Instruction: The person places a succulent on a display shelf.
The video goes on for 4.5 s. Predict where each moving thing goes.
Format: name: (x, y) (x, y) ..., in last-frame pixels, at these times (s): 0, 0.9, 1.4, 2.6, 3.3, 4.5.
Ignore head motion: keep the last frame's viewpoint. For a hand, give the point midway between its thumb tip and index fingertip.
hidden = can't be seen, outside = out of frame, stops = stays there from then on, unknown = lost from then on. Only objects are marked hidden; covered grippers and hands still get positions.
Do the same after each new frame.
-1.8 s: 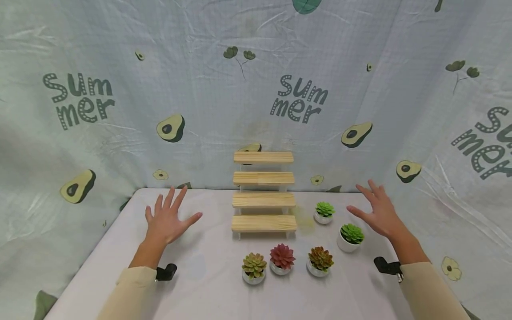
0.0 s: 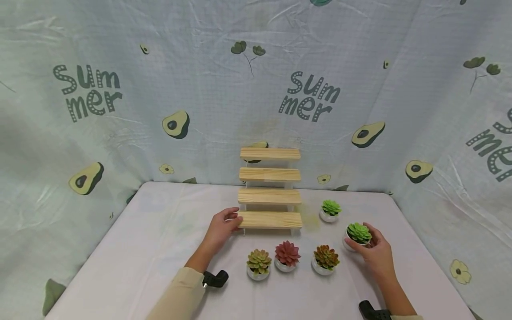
green succulent in tall white pot: (357, 237) (357, 238) (357, 238) (357, 236) (354, 224) (329, 185)
right hand: (352, 230) (352, 233) (351, 232) (351, 232) (348, 219) (324, 181)

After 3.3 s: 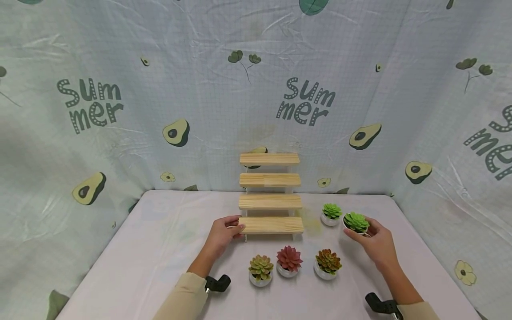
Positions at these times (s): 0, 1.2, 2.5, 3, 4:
green succulent in tall white pot: (355, 227) (328, 188) (291, 156) (278, 147) (256, 145)
right hand: (349, 222) (323, 184) (286, 153) (274, 144) (252, 143)

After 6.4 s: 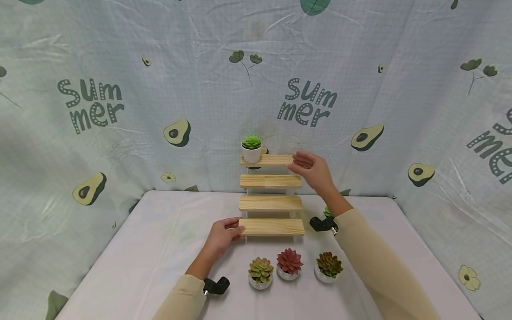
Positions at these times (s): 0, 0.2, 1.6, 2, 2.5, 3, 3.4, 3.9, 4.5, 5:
green succulent in low white pot: (330, 214) (330, 214) (332, 216) (333, 216) (333, 216) (334, 215) (335, 210) (333, 198) (325, 185) (320, 171)
right hand: (289, 159) (298, 166) (331, 214) (329, 215) (328, 218) (330, 215) (330, 209) (328, 199) (318, 186) (313, 173)

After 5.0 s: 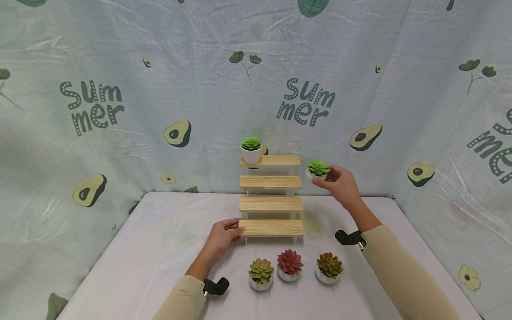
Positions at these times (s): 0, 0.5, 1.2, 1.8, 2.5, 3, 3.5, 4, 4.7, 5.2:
green succulent in low white pot: (318, 172) (313, 163) (303, 153) (297, 150) (290, 151) stops
right hand: (312, 173) (307, 165) (297, 155) (292, 152) (285, 152) (284, 153) (285, 154) (294, 162) (310, 206) (319, 233)

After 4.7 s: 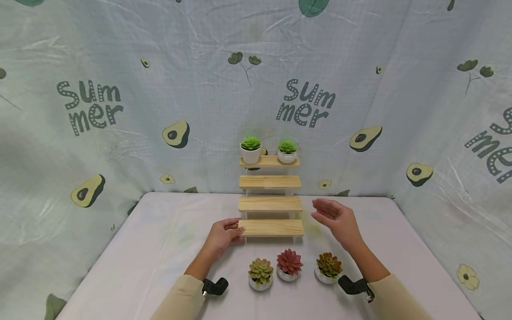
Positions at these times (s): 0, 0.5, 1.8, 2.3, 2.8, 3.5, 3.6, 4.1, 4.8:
orange-brown succulent in white pot: (327, 268) (327, 268) (328, 269) (327, 266) (322, 252) (314, 231) (313, 228) (304, 215) (292, 203)
right hand: (309, 206) (318, 233) (321, 267) (320, 264) (316, 251) (308, 230) (307, 228) (299, 216) (288, 204)

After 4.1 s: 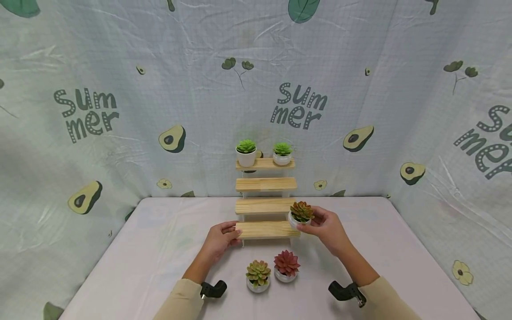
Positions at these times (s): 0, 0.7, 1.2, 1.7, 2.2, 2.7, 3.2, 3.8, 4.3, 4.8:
orange-brown succulent in white pot: (300, 215) (288, 204) (279, 195) (270, 189) (261, 184) (255, 178) (250, 176) stops
right hand: (294, 217) (283, 205) (274, 197) (266, 190) (258, 186) (250, 180) (247, 177) (246, 176) (260, 187) (272, 213)

